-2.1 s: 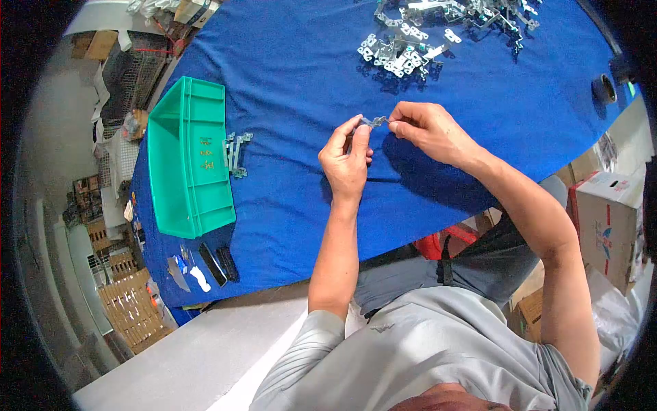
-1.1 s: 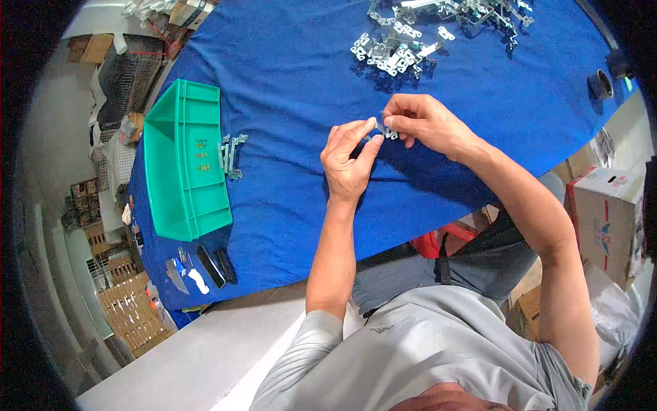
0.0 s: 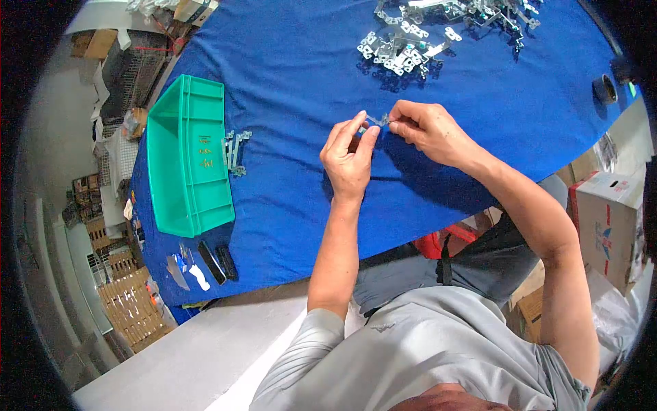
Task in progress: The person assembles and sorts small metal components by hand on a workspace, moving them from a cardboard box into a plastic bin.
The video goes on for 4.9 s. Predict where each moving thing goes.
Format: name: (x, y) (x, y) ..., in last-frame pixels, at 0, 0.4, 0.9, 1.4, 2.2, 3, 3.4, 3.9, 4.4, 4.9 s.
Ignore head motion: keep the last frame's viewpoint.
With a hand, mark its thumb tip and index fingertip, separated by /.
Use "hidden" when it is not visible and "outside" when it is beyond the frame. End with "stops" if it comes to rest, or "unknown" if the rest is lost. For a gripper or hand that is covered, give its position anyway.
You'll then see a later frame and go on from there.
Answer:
thin metal pin tool: (388, 122) (387, 124) (387, 118) (386, 118) (385, 122) (386, 121) (390, 122) (391, 104) (387, 122) (387, 121)
right hand: (393, 128)/(395, 123) (392, 129)/(393, 122) (392, 124)/(391, 127) (392, 128)/(392, 127) (392, 124)/(394, 118) (391, 129)/(390, 127) (392, 123)/(397, 118) (394, 113)/(396, 107) (390, 128)/(392, 130) (391, 122)/(393, 116)

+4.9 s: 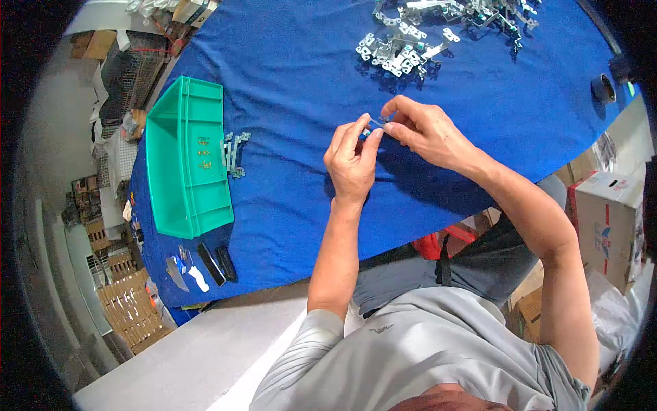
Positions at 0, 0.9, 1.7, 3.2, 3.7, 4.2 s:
silver metal bracket: (376, 122) (371, 120) (381, 124) (380, 125) (324, 123) (245, 136)
thin metal pin tool: (385, 122) (384, 122) (390, 105) (391, 103) (391, 105) (382, 137)
left hand: (378, 131)/(368, 116) (367, 129)/(358, 116) (380, 133)/(370, 117) (379, 134)/(370, 117) (327, 128)/(314, 114) (247, 141)/(235, 130)
right hand: (390, 124)/(392, 117) (387, 129)/(389, 132) (394, 112)/(395, 106) (393, 110)/(397, 108) (393, 114)/(398, 112) (386, 142)/(390, 136)

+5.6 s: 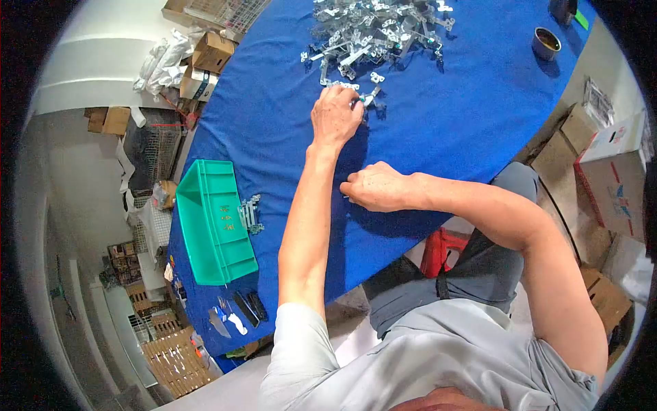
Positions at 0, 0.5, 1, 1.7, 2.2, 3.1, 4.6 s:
silver metal bracket: hidden (318, 97) (307, 178) (331, 173) (337, 175) (334, 172) (342, 177)
thin metal pin tool: hidden hidden (343, 176) (341, 170) (346, 171) (343, 156) (344, 172)
left hand: (357, 100)/(356, 96) (320, 95)/(313, 90) (297, 170)/(301, 161) (326, 178)/(326, 170) (332, 181)/(327, 170) (332, 179)/(328, 169) (342, 184)/(334, 173)
right hand: (356, 199)/(357, 192) (357, 198)/(357, 192) (346, 182)/(351, 176) (344, 175)/(347, 172) (349, 174)/(349, 167) (341, 158)/(346, 162) (346, 169)/(348, 170)

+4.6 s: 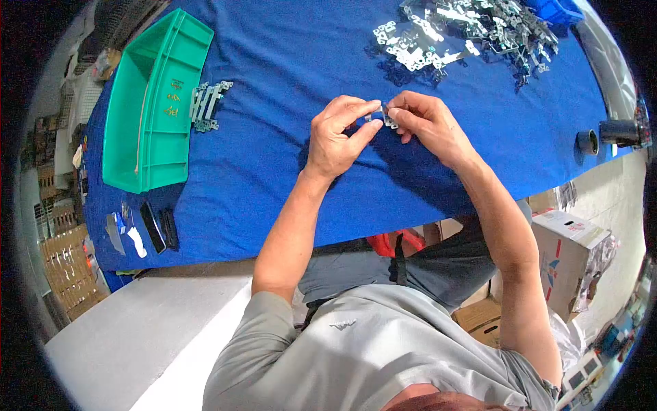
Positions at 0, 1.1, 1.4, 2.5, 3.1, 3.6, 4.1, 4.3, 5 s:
silver metal bracket: (384, 115) (377, 108) (383, 113) (372, 104) (382, 114) (368, 98) (374, 103) (380, 109) (380, 109)
thin metal pin tool: (385, 110) (390, 111) (388, 108) (389, 108) (387, 108) (392, 103) (388, 110) (389, 109) (401, 96)
left hand: (376, 122)/(378, 105) (369, 115)/(368, 97) (374, 119)/(375, 100) (362, 107)/(360, 96) (374, 120)/(374, 102) (357, 102)/(357, 96) (363, 108)/(362, 95) (371, 115)/(371, 99) (373, 116)/(371, 99)
right hand: (393, 110)/(387, 110) (393, 113)/(392, 114) (393, 107)/(384, 108) (392, 114)/(393, 115) (393, 109)/(386, 111) (395, 109)/(395, 112) (392, 116)/(391, 114) (393, 117)/(390, 112) (403, 93)/(399, 98)

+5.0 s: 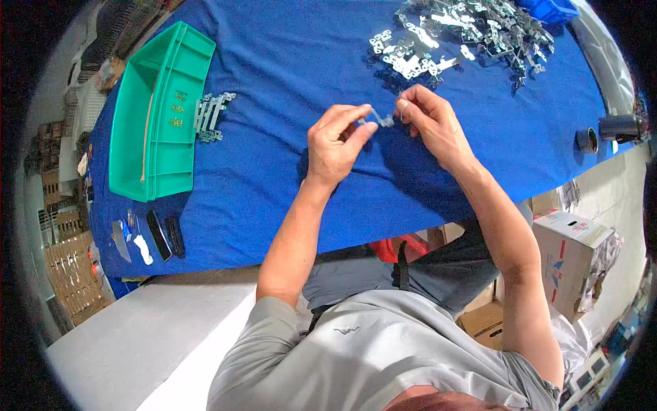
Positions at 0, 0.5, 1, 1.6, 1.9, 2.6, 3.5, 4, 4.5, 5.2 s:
silver metal bracket: (378, 118) (370, 111) (371, 113) (370, 112) (366, 110) (372, 114) (369, 112) (375, 115) (366, 110) (370, 114)
thin metal pin tool: (397, 104) (383, 115) (388, 120) (397, 105) (384, 117) stops
left hand: (371, 125)/(369, 109) (363, 119)/(359, 106) (367, 122)/(362, 103) (367, 122)/(362, 105) (361, 119)/(357, 103) (368, 122)/(363, 106) (364, 120)/(359, 106) (372, 126)/(368, 109) (361, 117)/(357, 103) (367, 121)/(362, 107)
right hand: (400, 102)/(396, 106) (385, 121)/(384, 126) (389, 118)/(392, 115) (396, 109)/(393, 113) (386, 124)/(383, 128) (387, 123)/(390, 118) (385, 123)/(386, 126) (387, 123)/(387, 120) (386, 118)/(385, 128) (386, 123)/(388, 126)

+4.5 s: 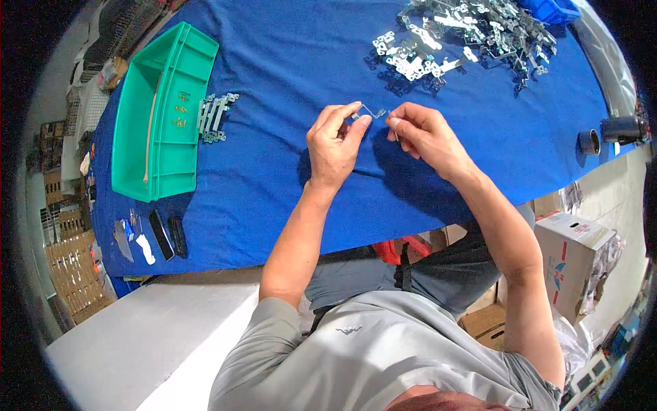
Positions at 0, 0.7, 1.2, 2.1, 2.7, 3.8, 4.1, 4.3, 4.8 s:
silver metal bracket: (370, 112) (374, 115) (376, 116) (371, 113) (377, 117) (358, 131) (359, 112) (366, 117) (373, 121)
thin metal pin tool: (389, 116) (388, 121) (389, 121) (388, 120) (386, 118) (377, 131) (386, 114) stops
left hand: (365, 119)/(360, 105) (370, 123)/(366, 108) (373, 126)/(368, 109) (366, 120)/(361, 106) (377, 126)/(369, 111) (348, 112)/(351, 97) (351, 111)/(354, 95) (355, 113)/(361, 103) (359, 118)/(363, 105)
right hand: (390, 120)/(389, 130) (389, 125)/(392, 127) (391, 120)/(393, 118) (389, 125)/(390, 133) (390, 123)/(392, 117) (385, 136)/(384, 133) (394, 122)/(393, 121) (391, 124)/(392, 123) (392, 128)/(392, 125)

